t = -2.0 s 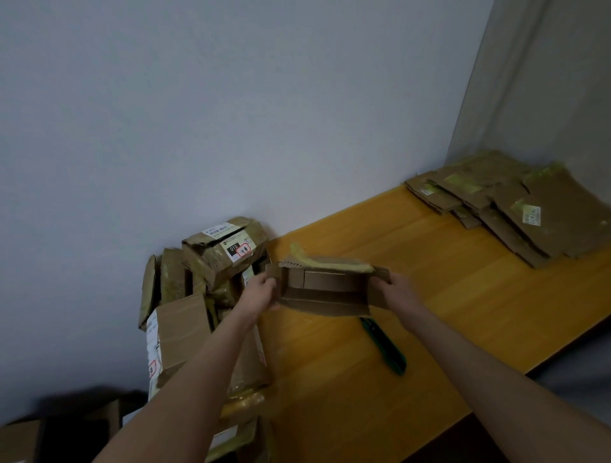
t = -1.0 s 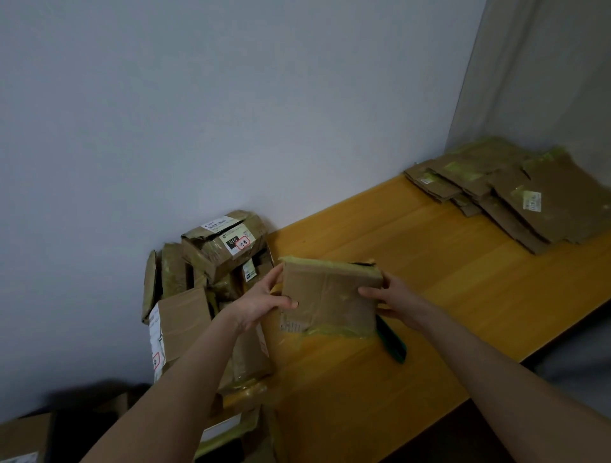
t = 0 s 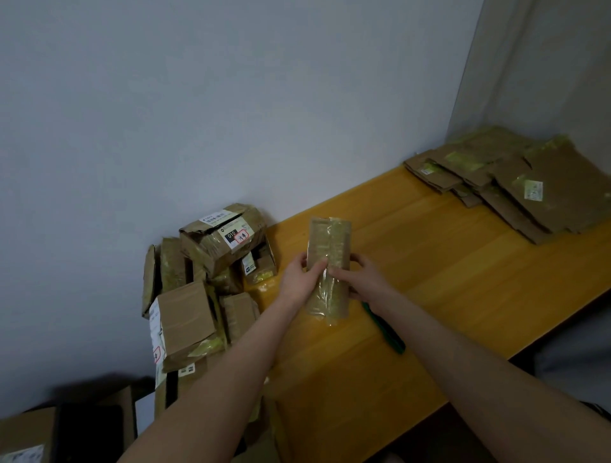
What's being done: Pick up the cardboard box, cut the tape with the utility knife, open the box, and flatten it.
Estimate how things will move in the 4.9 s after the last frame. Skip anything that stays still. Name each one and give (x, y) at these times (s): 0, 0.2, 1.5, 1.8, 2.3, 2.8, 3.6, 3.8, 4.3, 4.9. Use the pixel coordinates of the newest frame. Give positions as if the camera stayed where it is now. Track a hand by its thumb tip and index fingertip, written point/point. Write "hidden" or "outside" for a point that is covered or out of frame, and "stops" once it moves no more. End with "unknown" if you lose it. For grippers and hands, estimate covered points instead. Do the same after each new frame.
cardboard box with large white shipping label: (328, 267) (329, 270) (326, 267) (325, 289) (319, 265) (332, 266) (320, 293) (322, 295) (319, 297) (338, 310)
left hand: (327, 259)/(314, 254) (336, 262)/(312, 255) (300, 246)/(301, 259) (326, 250)/(324, 247) (300, 272)/(266, 258) (289, 257)/(284, 272) (283, 253)/(277, 275) (307, 277)/(290, 282) (293, 290)/(280, 291) (308, 299)/(293, 275)
right hand: (326, 271)/(339, 256) (326, 269)/(337, 260) (356, 260)/(365, 256) (342, 255)/(361, 231) (370, 242)/(362, 251) (396, 243)/(378, 244) (349, 294)/(361, 281) (341, 300)/(343, 286) (370, 310)/(365, 306) (345, 299)/(354, 276)

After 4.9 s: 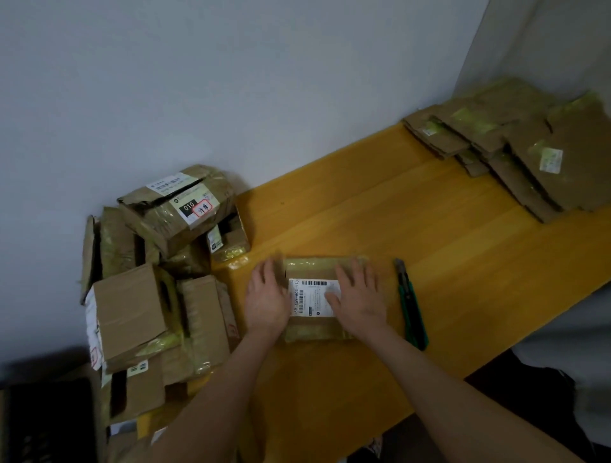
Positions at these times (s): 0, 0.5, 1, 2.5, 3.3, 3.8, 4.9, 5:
cardboard box with large white shipping label: (318, 298) (309, 295) (308, 295) (475, 194) (527, 74) (541, 82) hidden hidden
left hand: (284, 284)/(266, 256) (309, 295)/(301, 270) (309, 296)/(300, 271) (406, 208)/(392, 216) (476, 97)/(458, 101) (472, 134)/(452, 116) (224, 349)/(190, 331) (181, 343)/(145, 322)
right hand: (326, 286)/(338, 258) (312, 292)/(320, 268) (314, 294)/(322, 268) (524, 182)/(513, 178) (533, 95)/(535, 76) (509, 123)/(501, 101) (255, 330)/(242, 298) (223, 322)/(215, 291)

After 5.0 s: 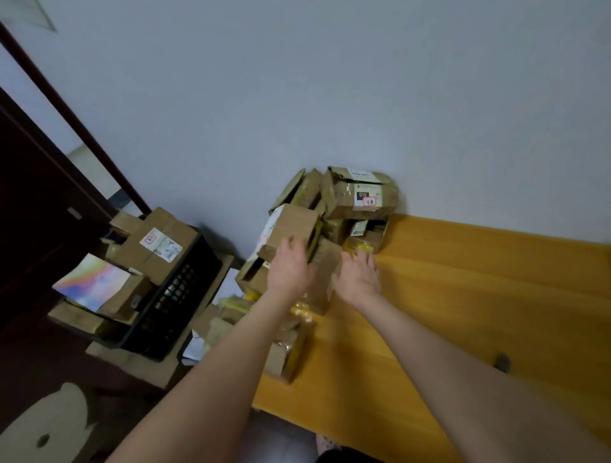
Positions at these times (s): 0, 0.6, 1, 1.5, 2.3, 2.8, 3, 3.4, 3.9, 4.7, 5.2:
small cardboard box with red-marked label: (290, 232) (298, 233) (340, 212) (408, 288) (407, 297) (402, 290) (401, 293) (400, 295) (400, 294) (389, 306) (390, 305)
green utility knife: (502, 364) (502, 364) (502, 364) (502, 364) (490, 392) (438, 344) (435, 344) (433, 349) (423, 353) (414, 319) (413, 328)
left hand: (309, 259)/(300, 235) (293, 213)/(278, 225) (331, 182)/(317, 197) (420, 283)/(414, 265) (390, 301)/(430, 275) (390, 304)/(421, 270) (386, 307)/(416, 276) (387, 306)/(417, 275) (387, 307)/(418, 274) (392, 293)/(393, 282) (398, 294)/(386, 289)
right hand: (335, 271)/(343, 251) (300, 218)/(310, 232) (363, 207)/(359, 217) (426, 278)/(438, 294) (458, 379)/(498, 386) (436, 325)/(447, 335) (430, 322)/(457, 313) (429, 331)/(438, 313) (417, 335)/(427, 324) (416, 307)/(416, 312) (412, 315)/(417, 321)

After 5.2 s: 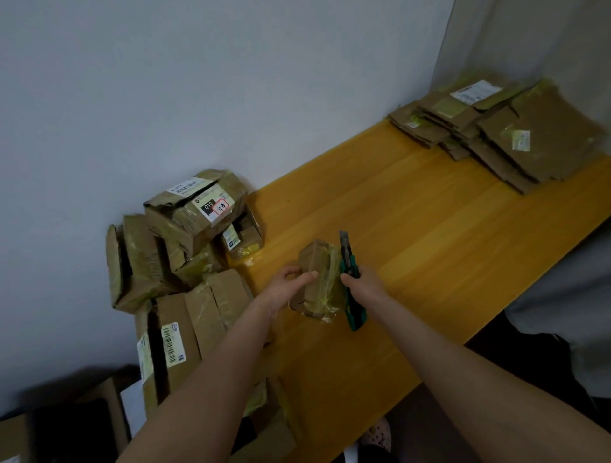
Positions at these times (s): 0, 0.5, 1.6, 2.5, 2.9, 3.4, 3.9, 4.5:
small cardboard box with red-marked label: (319, 280) (301, 254) (292, 246) (298, 279) (302, 269) (304, 260) (308, 261) (312, 273)
green utility knife: (351, 282) (357, 264) (371, 301) (342, 270) (339, 254) (362, 280) (377, 285) (339, 267)
left hand: (322, 269)/(304, 270) (309, 256)/(292, 262) (304, 245)/(279, 253) (300, 266)/(280, 227) (295, 292)/(302, 235) (307, 282)/(300, 234) (314, 278)/(299, 235) (312, 275)/(288, 243)
right hand: (341, 272)/(346, 272) (342, 246)/(352, 228) (347, 288)/(338, 276) (341, 264)/(341, 261) (339, 249)/(339, 248) (349, 272)/(347, 254) (362, 276)/(358, 273) (321, 268)/(330, 275)

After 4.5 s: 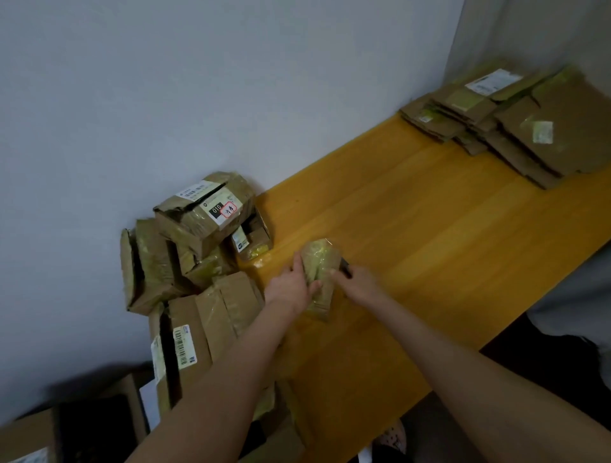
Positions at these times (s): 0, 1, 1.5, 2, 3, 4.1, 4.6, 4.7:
small cardboard box with red-marked label: (320, 275) (334, 254) (328, 240) (320, 264) (320, 236) (339, 245) (345, 240) (347, 238)
green utility knife: (347, 270) (376, 311) stops
left hand: (320, 277)/(295, 245) (318, 242)/(310, 261) (291, 224)/(294, 244) (305, 227)/(286, 246) (302, 249)/(288, 233) (294, 222)/(296, 214) (296, 232)/(306, 226) (300, 236)/(309, 231)
right hand: (329, 270)/(339, 276) (320, 247)/(354, 234) (363, 222)/(368, 218) (349, 221)/(357, 246) (362, 218)/(357, 236) (357, 256)/(370, 201) (377, 216)/(374, 209) (380, 208)/(379, 202)

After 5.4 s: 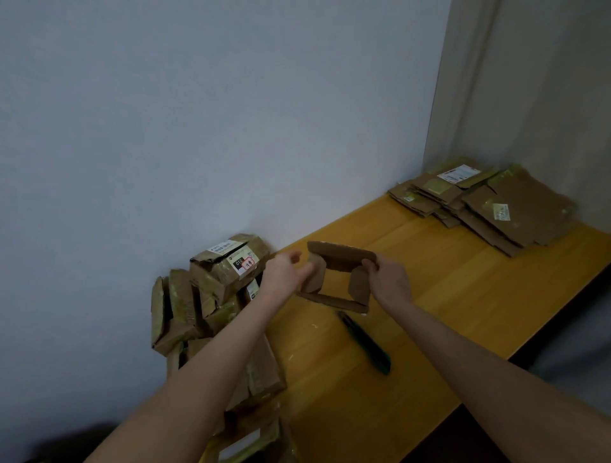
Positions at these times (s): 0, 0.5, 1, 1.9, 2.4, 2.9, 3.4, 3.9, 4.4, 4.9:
small cardboard box with red-marked label: (337, 278) (338, 286) (332, 282) (295, 314) (339, 334) (336, 339) (335, 341) (334, 341) (336, 347) (370, 278)
left hand: (310, 260)/(298, 252) (307, 256)/(308, 270) (288, 259)/(297, 265) (270, 312)/(265, 309) (312, 342)/(293, 335) (329, 337)/(311, 319) (326, 345)/(311, 325) (326, 343)/(312, 321) (315, 349)/(287, 333) (350, 281)/(324, 284)
right hand: (367, 256)/(363, 262) (352, 267)/(362, 269) (368, 275)/(354, 278) (357, 332)/(365, 315) (376, 307)/(376, 296) (330, 339)/(320, 316) (331, 344)/(324, 325) (332, 340)/(320, 318) (353, 335)/(360, 323) (404, 265)/(405, 258)

